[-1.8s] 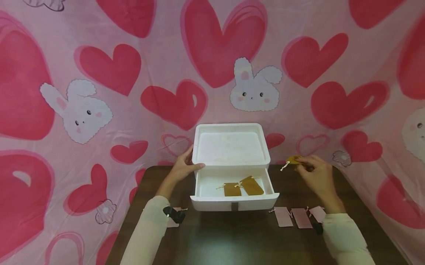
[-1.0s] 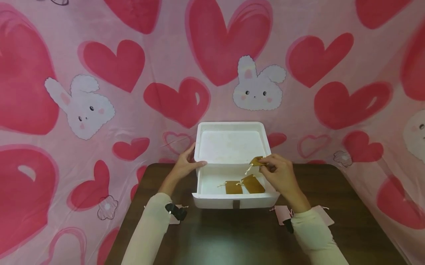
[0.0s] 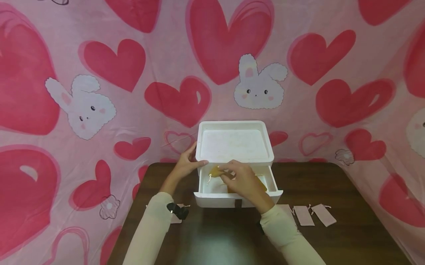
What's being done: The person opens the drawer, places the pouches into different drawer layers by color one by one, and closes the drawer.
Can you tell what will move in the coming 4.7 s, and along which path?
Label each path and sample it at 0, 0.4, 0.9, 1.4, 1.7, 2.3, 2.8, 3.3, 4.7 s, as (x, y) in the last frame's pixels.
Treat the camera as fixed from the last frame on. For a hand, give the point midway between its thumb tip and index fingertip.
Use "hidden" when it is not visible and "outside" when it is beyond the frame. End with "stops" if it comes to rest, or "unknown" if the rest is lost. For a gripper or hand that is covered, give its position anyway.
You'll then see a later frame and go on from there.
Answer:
mustard yellow drawstring pouch: (216, 172) (227, 194) stops
right hand: (220, 173) (225, 169) (235, 173) (243, 183) (244, 195) (246, 214) (240, 218) (234, 211) (232, 209)

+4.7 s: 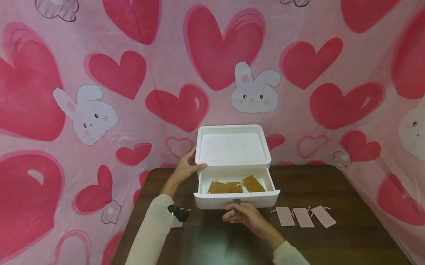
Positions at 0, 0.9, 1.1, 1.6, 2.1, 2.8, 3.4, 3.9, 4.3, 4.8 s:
white upper drawer: (237, 201) (234, 184) (234, 180) (232, 174) stops
white lower drawer: hidden (221, 191) (221, 191) (221, 191) (221, 191) (221, 191) (231, 186) (231, 188) (231, 192) (231, 197)
right hand: (230, 209) (227, 191) (227, 186) (225, 178) (225, 181) (228, 195) (227, 195) (227, 196) (228, 200) (228, 207)

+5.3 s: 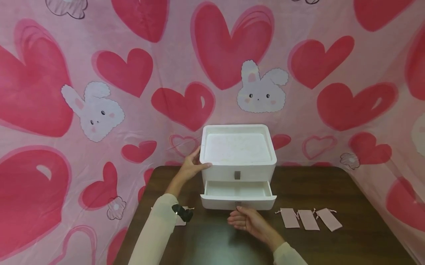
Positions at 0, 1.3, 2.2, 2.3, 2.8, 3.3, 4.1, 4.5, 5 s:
white lower drawer: (238, 204) (240, 219) stops
right hand: (234, 214) (237, 233) (242, 236) (245, 235) (270, 229) (294, 222) (290, 217) stops

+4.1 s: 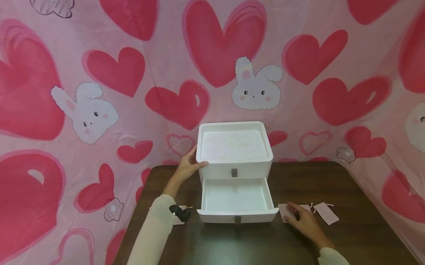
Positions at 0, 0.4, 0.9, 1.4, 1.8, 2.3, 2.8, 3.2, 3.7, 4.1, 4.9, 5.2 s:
pink drawstring pouch: (286, 212) (286, 211) (287, 210) (286, 208) (286, 207) (288, 197) (289, 187) (286, 183) (272, 184) (259, 185) (251, 186) (255, 186)
right hand: (288, 213) (284, 214) (285, 212) (285, 213) (287, 212) (292, 201) (293, 191) (291, 185) (273, 186) (258, 188) (249, 189) (254, 190)

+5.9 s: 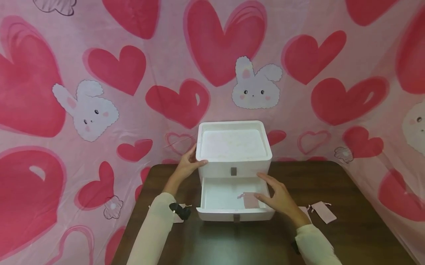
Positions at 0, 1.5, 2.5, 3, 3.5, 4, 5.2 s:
pink drawstring pouch: (304, 212) (304, 212) (301, 213) (301, 213) (301, 213) (299, 211) (299, 200)
right hand: (257, 186) (295, 192) (300, 214) (301, 217) (302, 217) (302, 217) (304, 205)

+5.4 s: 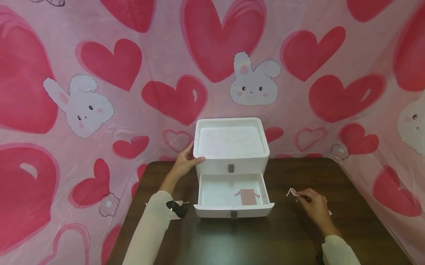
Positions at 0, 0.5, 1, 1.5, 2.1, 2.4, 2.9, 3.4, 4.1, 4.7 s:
pink drawstring pouch: (295, 193) (289, 184) (277, 179) (256, 178) (235, 182) (231, 183) (224, 196) stops
right hand: (299, 198) (291, 188) (278, 183) (255, 181) (236, 186) (231, 187) (229, 187) (234, 186) (250, 185) (271, 185)

